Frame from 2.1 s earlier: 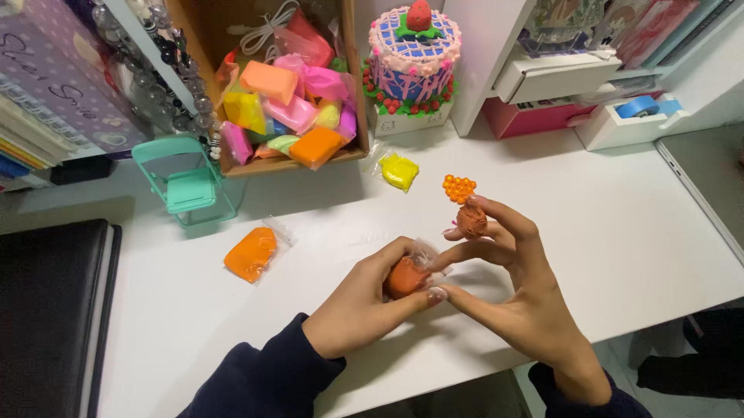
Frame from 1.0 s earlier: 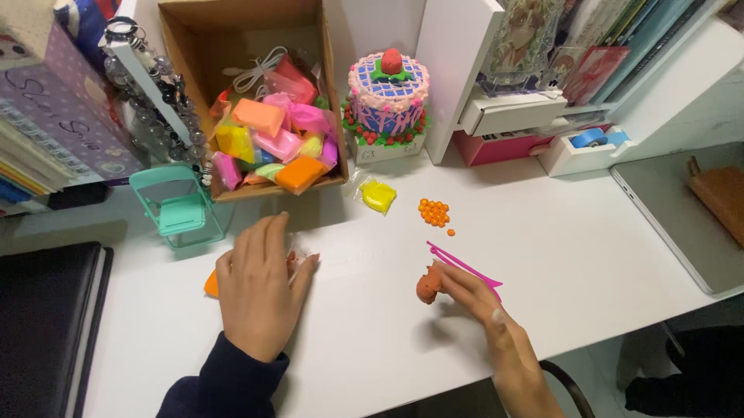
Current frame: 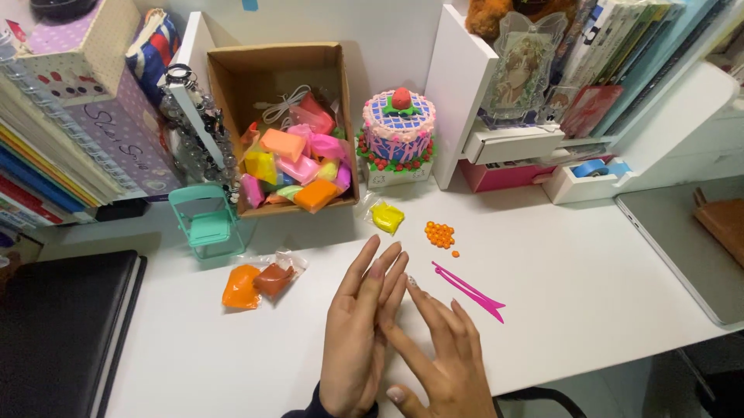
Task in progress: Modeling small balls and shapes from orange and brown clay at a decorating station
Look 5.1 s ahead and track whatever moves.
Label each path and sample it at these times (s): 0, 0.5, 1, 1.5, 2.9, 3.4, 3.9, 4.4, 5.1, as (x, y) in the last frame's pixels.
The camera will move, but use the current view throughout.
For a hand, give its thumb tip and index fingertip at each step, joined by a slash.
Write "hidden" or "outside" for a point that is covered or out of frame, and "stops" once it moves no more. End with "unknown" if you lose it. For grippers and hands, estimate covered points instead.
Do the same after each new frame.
left hand: (376, 271)/(378, 238) (396, 282)/(420, 250) (358, 276)/(421, 241) (348, 264)/(412, 238) (343, 301)/(384, 246) (345, 273)/(380, 227) (344, 219)/(366, 188) (315, 306)/(314, 225) (346, 210)/(400, 197)
right hand: (389, 392)/(381, 318) (462, 352)/(451, 252) (369, 316)/(344, 237) (375, 328)/(346, 254) (389, 306)/(350, 228) (378, 288)/(353, 206) (345, 266)/(320, 186) (339, 305)/(308, 218) (335, 333)/(308, 244)

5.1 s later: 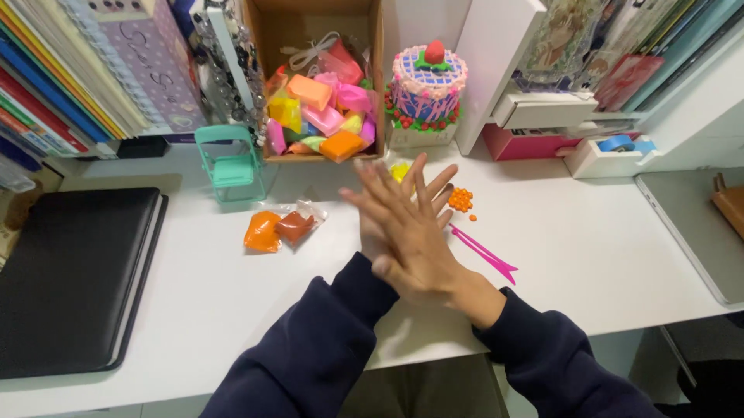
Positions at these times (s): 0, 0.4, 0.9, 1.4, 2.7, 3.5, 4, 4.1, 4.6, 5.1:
lump of brown clay: hidden hidden hidden hidden hidden hidden (403, 219) (400, 184) (404, 172) (413, 170)
left hand: (376, 166)/(429, 158) (343, 161)/(399, 138) (361, 151)/(416, 139) (387, 139)/(423, 125) (365, 154)/(410, 144) (528, 349)/(567, 334) (443, 222)/(426, 216) (412, 178)/(418, 181) (411, 173)/(406, 167) (411, 169)/(407, 168)
right hand: (368, 274)/(343, 191) (367, 258)/(335, 188) (357, 274)/(317, 213) (338, 201)/(313, 154) (356, 224)/(329, 171) (424, 150)/(411, 121) (422, 146)/(418, 137) (409, 159)/(401, 142) (402, 172)/(402, 155) (412, 172)/(414, 162)

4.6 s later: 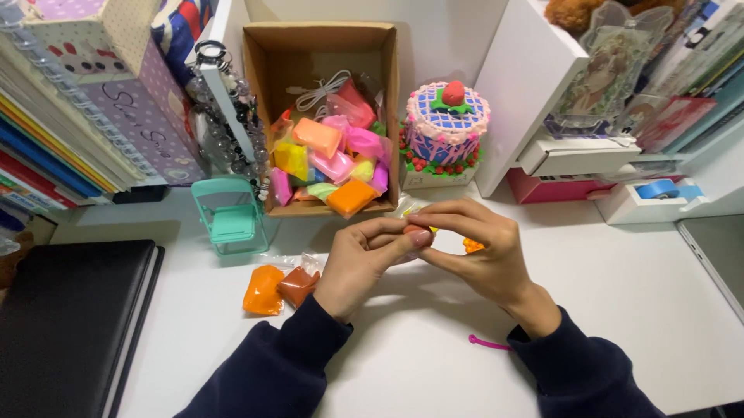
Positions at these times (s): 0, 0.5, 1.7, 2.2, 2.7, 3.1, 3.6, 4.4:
lump of brown clay: (418, 236) (428, 233) (417, 235) (427, 219) (410, 239) (405, 246) (418, 255) (418, 247)
left hand: (426, 236)/(420, 223) (426, 232)/(420, 225) (426, 238)/(421, 230) (426, 235)/(422, 224) (428, 250)/(420, 227) (407, 234)/(409, 236) (429, 248)/(434, 261) (423, 248)/(414, 233)
right hand: (416, 239)/(417, 223) (428, 238)/(430, 228) (415, 257)/(411, 222) (435, 219)/(435, 208) (409, 243)/(402, 219) (408, 264)/(405, 231) (413, 272)/(405, 245) (412, 244)/(419, 240)

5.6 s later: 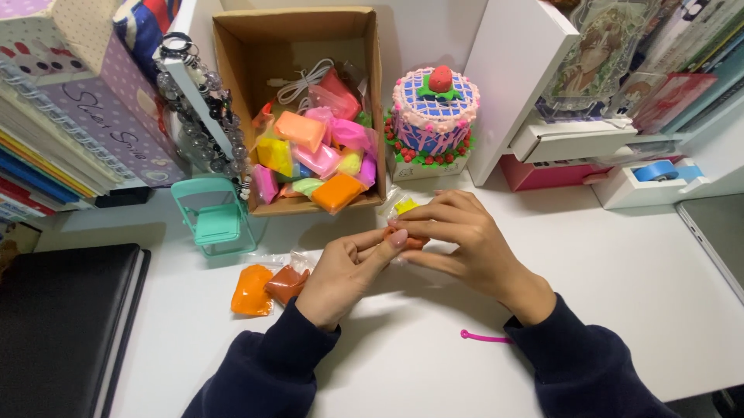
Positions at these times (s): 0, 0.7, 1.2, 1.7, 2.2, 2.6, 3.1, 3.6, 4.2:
lump of brown clay: (406, 238) (429, 241) (416, 241) (420, 255) (428, 254) (413, 255) (421, 259) (416, 243) (410, 253)
left hand: (409, 235)/(408, 224) (427, 249)/(418, 230) (407, 235)/(409, 232) (427, 253)/(423, 249) (425, 251)/(434, 251) (441, 273)/(429, 256) (432, 265)/(432, 258) (431, 263)/(432, 238) (415, 264)/(423, 257)
right hand: (400, 255)/(394, 227) (415, 256)/(410, 204) (418, 261)/(407, 216) (409, 281)/(398, 221) (441, 278)/(409, 238) (448, 296)/(405, 237) (435, 300)/(398, 240) (416, 258)/(401, 228) (416, 266)/(403, 243)

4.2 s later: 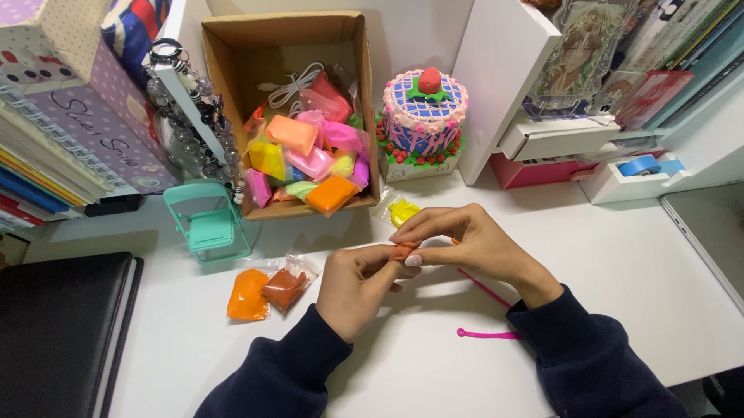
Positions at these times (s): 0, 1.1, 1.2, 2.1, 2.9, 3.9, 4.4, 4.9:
lump of brown clay: (405, 251) (410, 242) (406, 244) (399, 225) (408, 252) (413, 259) (413, 242) (396, 247)
left hand: (410, 262)/(417, 254) (414, 244)/(413, 238) (417, 247)/(413, 240) (395, 224)/(396, 212) (422, 259)/(425, 250) (421, 266)/(425, 247) (419, 267)/(424, 233) (403, 247)/(418, 236)
right hand: (410, 263)/(397, 240) (408, 255)/(397, 218) (412, 257)/(400, 215) (397, 239)/(390, 218) (416, 281)/(391, 239) (426, 280)/(414, 225) (420, 275)/(404, 223) (417, 286)/(393, 230)

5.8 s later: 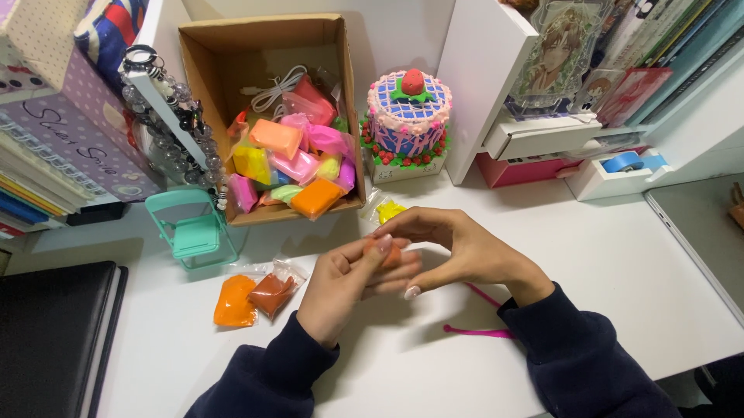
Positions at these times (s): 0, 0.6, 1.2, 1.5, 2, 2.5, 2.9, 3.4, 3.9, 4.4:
lump of brown clay: (385, 253) (378, 241) (391, 250) (400, 248) (388, 247) (378, 249) (384, 253) (382, 259) (376, 288) (395, 287)
thin pink sculpting tool with angled blade: (482, 295) (482, 295) (482, 295) (482, 295) (482, 295) (470, 323) (549, 295) (547, 276) stops
pink sculpting knife with ball tip: (485, 333) (485, 333) (485, 333) (485, 333) (485, 333) (471, 349) (552, 303) (560, 308) stops
left hand: (387, 245)/(405, 246) (377, 233)/(401, 246) (374, 233)/(410, 242) (395, 248)/(416, 240) (391, 248)/(385, 238) (377, 234)/(389, 254) (386, 244)/(398, 249) (377, 239)/(409, 245) (383, 266)/(387, 288) (389, 280)/(396, 280)
right hand: (405, 293)/(378, 235) (399, 288)/(371, 218) (396, 253)/(381, 232) (402, 255)/(388, 201) (482, 271)/(464, 213) (509, 374)/(479, 349) (574, 341)/(555, 312) (416, 304)/(415, 262) (376, 303)/(375, 270) (390, 295)/(390, 281)

